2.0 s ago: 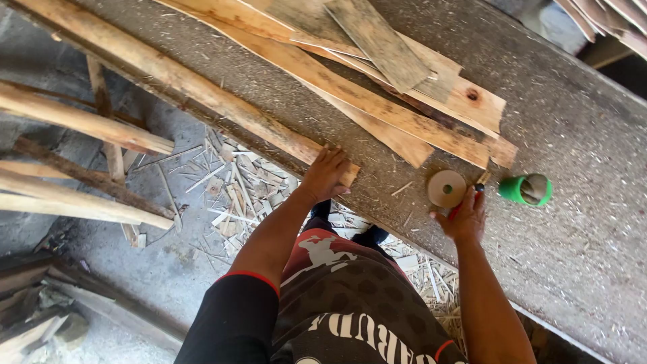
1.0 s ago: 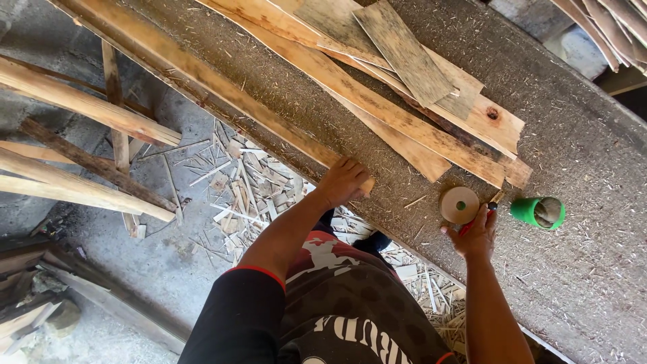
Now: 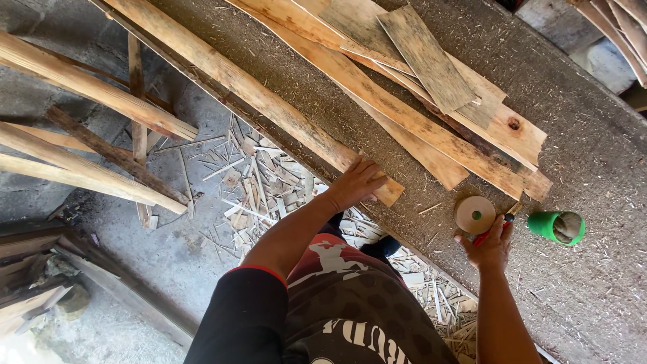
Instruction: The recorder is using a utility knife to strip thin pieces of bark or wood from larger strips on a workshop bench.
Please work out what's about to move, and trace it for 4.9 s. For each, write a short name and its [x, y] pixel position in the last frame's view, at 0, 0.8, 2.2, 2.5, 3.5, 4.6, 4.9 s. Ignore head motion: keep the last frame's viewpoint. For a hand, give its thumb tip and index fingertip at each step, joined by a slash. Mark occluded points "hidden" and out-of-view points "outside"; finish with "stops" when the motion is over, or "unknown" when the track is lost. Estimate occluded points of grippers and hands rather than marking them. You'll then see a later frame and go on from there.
long rounded-looking wood strip: [238, 84] [222, 82] [175, 71] stops
brown tape roll: [476, 215] [476, 215] [476, 215] [476, 215] [466, 201] [333, 130] [291, 100]
red utility knife: [495, 227] [496, 228] [501, 232] [485, 232] [456, 214] [329, 150] [285, 114]
left hand: [373, 200]/[387, 178] [356, 201]/[370, 182] [343, 178]/[351, 156] [301, 145]/[302, 120] [301, 146]/[294, 117] [220, 93]/[204, 67] [206, 70]/[195, 45]
right hand: [455, 237]/[506, 215] [457, 238]/[508, 215] [462, 242]/[511, 220] [468, 241]/[489, 231] [447, 215]/[465, 203] [320, 150]/[322, 128] [269, 110]/[273, 92]

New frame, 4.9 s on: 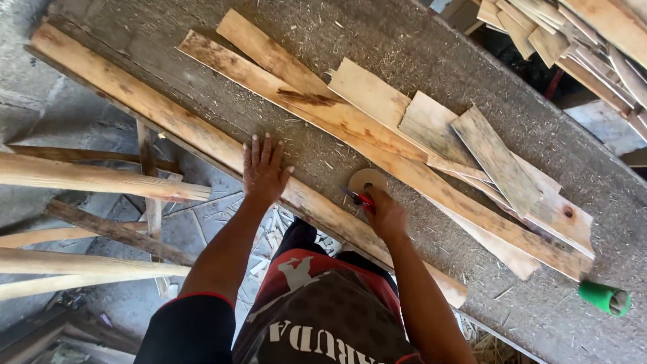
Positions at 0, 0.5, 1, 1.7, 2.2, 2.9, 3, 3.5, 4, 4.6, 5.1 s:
brown tape roll: [368, 186] [336, 161] stops
red utility knife: [364, 201] [372, 187] [404, 182] [396, 182] stops
thin wood strip with dark speckled end: [376, 148] [376, 148] [372, 136] [380, 141] [380, 128] [350, 162] [358, 162] [358, 170] [355, 178] [360, 186] [361, 167]
long pale thin wood strip: [440, 207] [440, 207] [440, 207] [440, 207] [440, 207] [370, 149] [372, 145] [377, 138] [367, 141] stops
left hand: [292, 166]/[280, 140] [288, 154]/[279, 127] [288, 152]/[280, 125] [285, 157]/[275, 129] [279, 149]/[269, 119] [296, 83]/[314, 52] [295, 87]/[312, 56] [302, 70]/[309, 56] [287, 61]/[285, 26] [211, 50]/[180, 14] [234, 74]/[231, 75]
right hand: [363, 209]/[367, 190] [372, 195]/[382, 188] [406, 186]/[411, 173] [416, 179]/[425, 163] [441, 136]/[441, 135] [397, 182]/[400, 178] [400, 188]/[404, 184] [409, 213]/[409, 211] [408, 217]/[410, 213] [408, 210]/[410, 208] [389, 206]/[392, 210]

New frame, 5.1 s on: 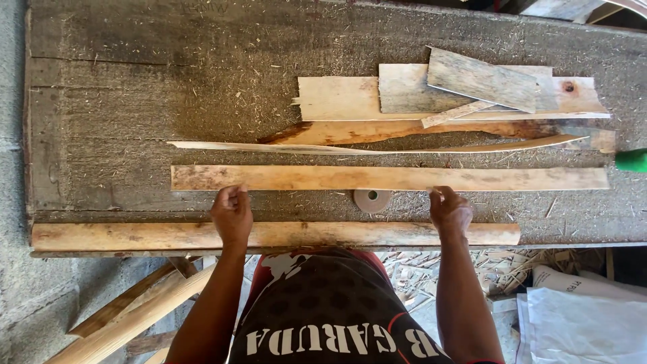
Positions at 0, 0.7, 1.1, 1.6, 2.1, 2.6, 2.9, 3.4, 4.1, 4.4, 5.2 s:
long pale thin wood strip: [379, 152] [388, 158] [386, 155] [385, 158] [350, 142] [363, 146] [355, 144] [351, 145] [354, 142] [358, 144] [388, 145]
left hand: [245, 187]/[242, 188] [276, 175]/[280, 176] [278, 169]/[280, 167] [258, 150]/[273, 156] [276, 148]/[281, 145] [274, 137]/[278, 135] [219, 140]/[242, 127] [228, 144]/[246, 137] [237, 153]/[255, 145] [217, 143]/[243, 133] [204, 140]/[215, 130]
right hand: [433, 193]/[437, 193] [451, 157]/[444, 159] [445, 162]/[439, 154] [457, 157]/[454, 144] [420, 162]/[413, 167] [353, 111]/[359, 130] [345, 109]/[352, 104] [342, 112]/[353, 93] [343, 109]/[352, 92] [341, 111]/[344, 111] [303, 111]/[319, 98]

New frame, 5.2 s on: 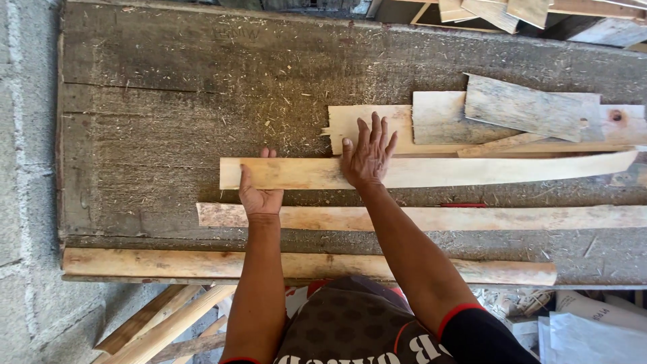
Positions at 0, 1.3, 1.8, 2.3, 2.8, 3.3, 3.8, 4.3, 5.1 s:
long pale thin wood strip: [430, 172] [429, 152] [430, 159] [420, 175] [371, 179] [359, 173] [354, 166] [352, 166] [336, 177]
left hand: [243, 165]/[253, 152] [242, 161]/[260, 158] [244, 168]/[260, 162] [219, 166]/[241, 159] [237, 174]/[257, 154] [254, 171]/[272, 163] [273, 170]/[286, 163] [284, 171]/[293, 163] [223, 159]/[241, 152]
right hand: [346, 138]/[361, 121] [352, 129]/[361, 111] [354, 131]/[362, 112] [385, 142]/[384, 137] [356, 155]/[365, 167] [368, 130]/[387, 112] [370, 131]/[384, 113] [371, 132]/[382, 116] [388, 151]/[388, 146]

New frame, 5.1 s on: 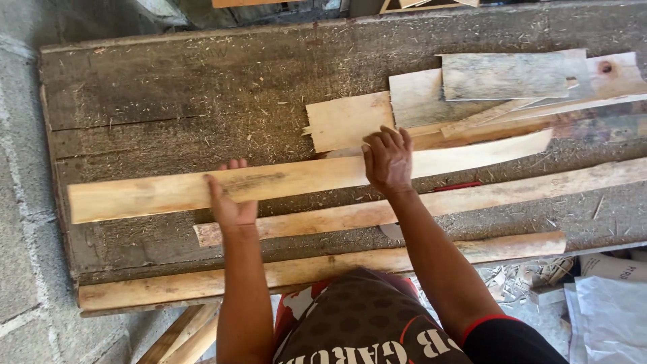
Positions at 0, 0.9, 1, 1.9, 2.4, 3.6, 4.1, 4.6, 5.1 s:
long pale thin wood strip: [318, 175] [264, 183] [264, 184] [301, 194] [277, 185] [277, 193] [255, 176] [224, 179] [231, 190]
left hand: [206, 174]/[224, 164] [258, 171]/[273, 158] [263, 173]/[275, 162] [299, 192]/[306, 180] [288, 170]/[290, 167] [294, 175]/[291, 170] [260, 163]/[258, 154] [273, 167]/[277, 153] [279, 174]/[282, 164]
right hand: [365, 142]/[366, 137] [391, 121]/[412, 105] [388, 120]/[412, 102] [387, 120]/[402, 105] [390, 121]/[403, 105] [362, 129]/[373, 113] [387, 138]/[386, 129] [381, 150]/[384, 154] [409, 123]/[431, 108]

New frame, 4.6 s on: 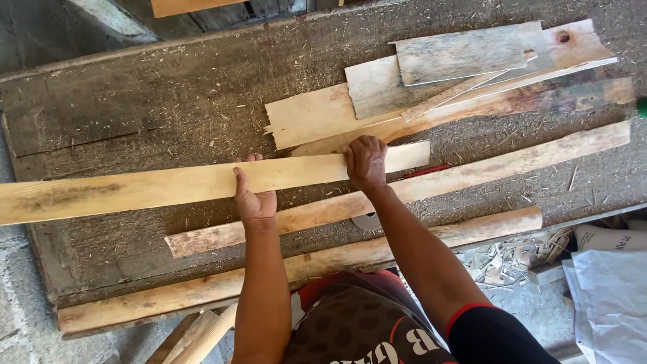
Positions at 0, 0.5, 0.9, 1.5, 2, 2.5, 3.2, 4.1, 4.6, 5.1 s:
long pale thin wood strip: [184, 186] [188, 196] [206, 215] [235, 225] [183, 186] [190, 206] [278, 278] [205, 200] [212, 234] [202, 202]
left hand: [235, 171]/[241, 157] [238, 177]/[243, 167] [257, 186]/[264, 179] [273, 196]/[278, 186] [243, 167]/[232, 158] [239, 178]/[240, 171] [318, 233]/[317, 215] [273, 175]/[266, 165] [292, 179]/[288, 172] [272, 176]/[265, 168]
right hand: [344, 147]/[349, 150] [370, 117]/[392, 101] [369, 118]/[386, 103] [369, 117]/[384, 102] [405, 126]/[412, 112] [406, 119]/[433, 109] [409, 125]/[422, 117] [398, 118]/[416, 106] [385, 120]/[410, 105] [388, 117]/[409, 101]

